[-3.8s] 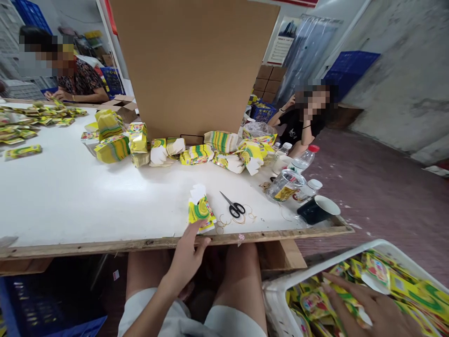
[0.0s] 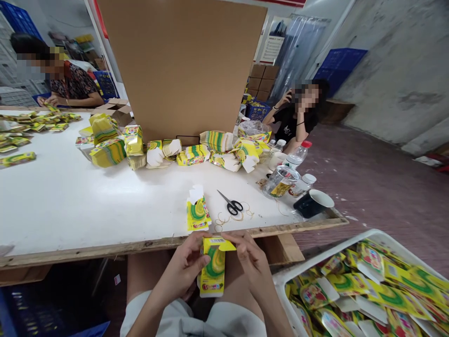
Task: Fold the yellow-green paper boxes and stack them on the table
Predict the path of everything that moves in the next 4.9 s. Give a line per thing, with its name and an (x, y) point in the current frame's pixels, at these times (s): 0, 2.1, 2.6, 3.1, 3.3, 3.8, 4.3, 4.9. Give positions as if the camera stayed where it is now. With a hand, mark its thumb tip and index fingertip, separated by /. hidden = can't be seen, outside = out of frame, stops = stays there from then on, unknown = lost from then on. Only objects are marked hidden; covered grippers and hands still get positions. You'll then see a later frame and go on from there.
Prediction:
yellow-green paper box: (199, 213) (198, 213) (204, 212) (222, 216) (219, 240) (215, 256) (219, 264) (220, 270)
right hand: (231, 246)/(221, 239) (203, 214)/(207, 217) (212, 208)/(211, 214) (231, 220)/(231, 219) (232, 240)/(232, 234) (221, 255)/(220, 249) (227, 256)/(229, 233) (238, 243)/(234, 232)

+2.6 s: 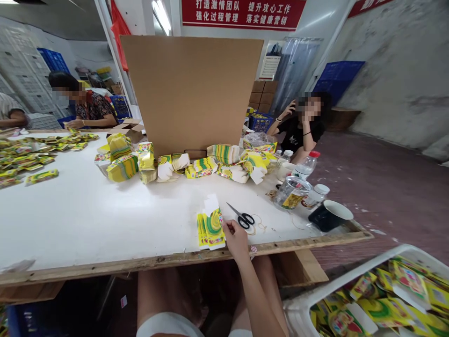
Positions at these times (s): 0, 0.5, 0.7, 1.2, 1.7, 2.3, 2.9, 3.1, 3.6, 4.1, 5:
yellow-green paper box: (215, 226) (235, 229) (233, 255) (231, 272) (236, 281) (237, 287) (246, 295) (349, 325) hidden hidden hidden
yellow-green paper box: hidden (213, 224) (213, 224) (213, 224) (213, 224) (213, 224) (213, 224) (213, 224) (213, 224) (217, 234) (224, 265)
right hand: (223, 221)/(222, 228) (244, 234)/(243, 233) (247, 256)/(246, 249) (237, 271)/(234, 265) (243, 273)/(243, 248) (253, 258)/(248, 247) (253, 272)/(249, 260) (323, 294)/(323, 282) (231, 236)/(230, 237) (226, 235)/(226, 238) (227, 268)/(229, 261)

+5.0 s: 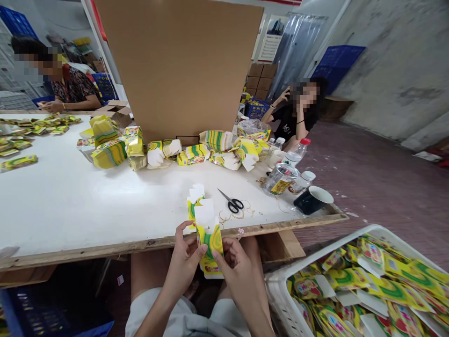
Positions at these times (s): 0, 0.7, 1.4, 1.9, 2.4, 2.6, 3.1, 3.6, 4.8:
yellow-green paper box: (210, 246) (219, 267) (235, 273) hidden hidden hidden hidden hidden hidden
yellow-green paper box: hidden (199, 209) (199, 209) (199, 209) (209, 213) (208, 234) (212, 239) (221, 264) (274, 274)
left hand: (207, 242)/(197, 222) (217, 259)/(216, 236) (235, 269)/(233, 244) (212, 237)/(211, 217) (196, 223)/(195, 211) (197, 224)/(207, 220) (208, 230)/(207, 224) (216, 253)/(214, 235) (220, 245)/(221, 224)
right hand: (215, 248)/(217, 242) (237, 240)/(234, 231) (238, 249)/(231, 243) (247, 241)/(244, 239) (218, 216)/(218, 218) (220, 233)/(218, 231) (217, 241)/(217, 248) (228, 240)/(224, 237) (274, 256)/(272, 245)

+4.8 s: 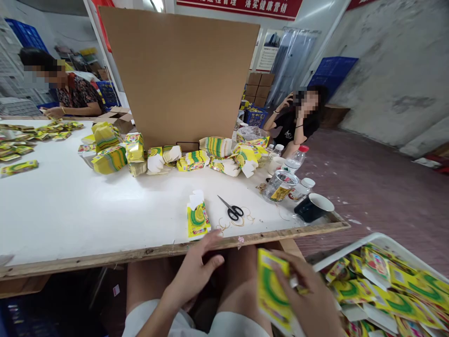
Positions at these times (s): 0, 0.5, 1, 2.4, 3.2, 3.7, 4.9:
yellow-green paper box: (198, 218) (201, 219) (212, 252) (222, 278) hidden hidden hidden
yellow-green paper box: hidden hidden hidden (198, 219) (198, 219) (198, 218) (214, 257)
left hand: (219, 255)/(220, 233) (204, 246)/(207, 226) (201, 241)/(212, 239) (219, 266)/(221, 244) (207, 240)/(206, 222) (206, 243)/(204, 222) (210, 251)/(205, 228)
right hand: (274, 268)/(272, 256) (214, 226)/(214, 226) (222, 252)/(220, 248) (229, 257)/(227, 243) (304, 275)/(302, 261) (210, 222)/(210, 224) (222, 249)/(225, 230)

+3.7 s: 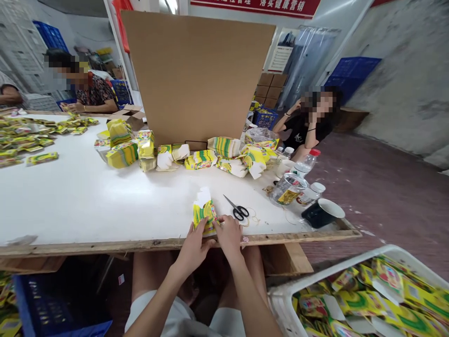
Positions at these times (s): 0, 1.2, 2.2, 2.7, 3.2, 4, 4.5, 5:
yellow-green paper box: (205, 214) (220, 250) (224, 264) (306, 293) hidden hidden hidden hidden
yellow-green paper box: hidden (203, 213) (203, 213) (203, 213) (206, 216) (215, 247) (220, 248) (226, 269)
left hand: (211, 239)/(209, 218) (215, 245)/(211, 224) (223, 255)/(224, 234) (218, 244)/(219, 227) (206, 238)/(208, 223) (214, 244)/(222, 237) (216, 245)/(208, 224) (222, 263)/(219, 232)
right hand: (215, 220)/(216, 221) (228, 245)/(231, 227) (228, 248)/(228, 238) (296, 273)/(297, 263) (215, 225)/(215, 225) (223, 255)/(222, 250) (225, 255)/(227, 250) (236, 248)/(233, 249)

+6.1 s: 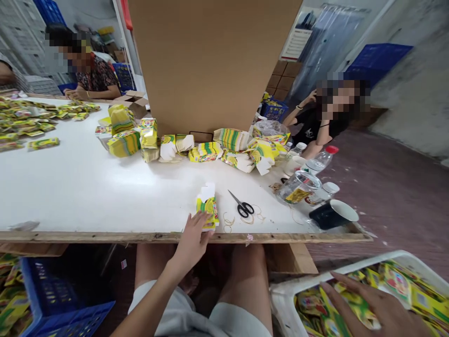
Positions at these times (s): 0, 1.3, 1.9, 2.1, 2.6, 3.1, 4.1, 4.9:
yellow-green paper box: (207, 210) (212, 239) (220, 269) (220, 265) (219, 261) hidden hidden hidden
yellow-green paper box: hidden hidden (206, 210) (206, 210) (206, 210) (206, 210) (203, 210) (186, 214)
left hand: (213, 231)/(216, 217) (212, 230)/(217, 226) (217, 257)/(216, 230) (219, 255)/(218, 231) (220, 252)/(221, 231) (210, 231)/(213, 217) (203, 227)/(207, 211) (186, 211)/(184, 203)
right hand: (318, 282)/(321, 271) (219, 245)/(218, 248) (231, 243)/(229, 245) (238, 238)/(236, 233) (224, 245)/(223, 230) unknown

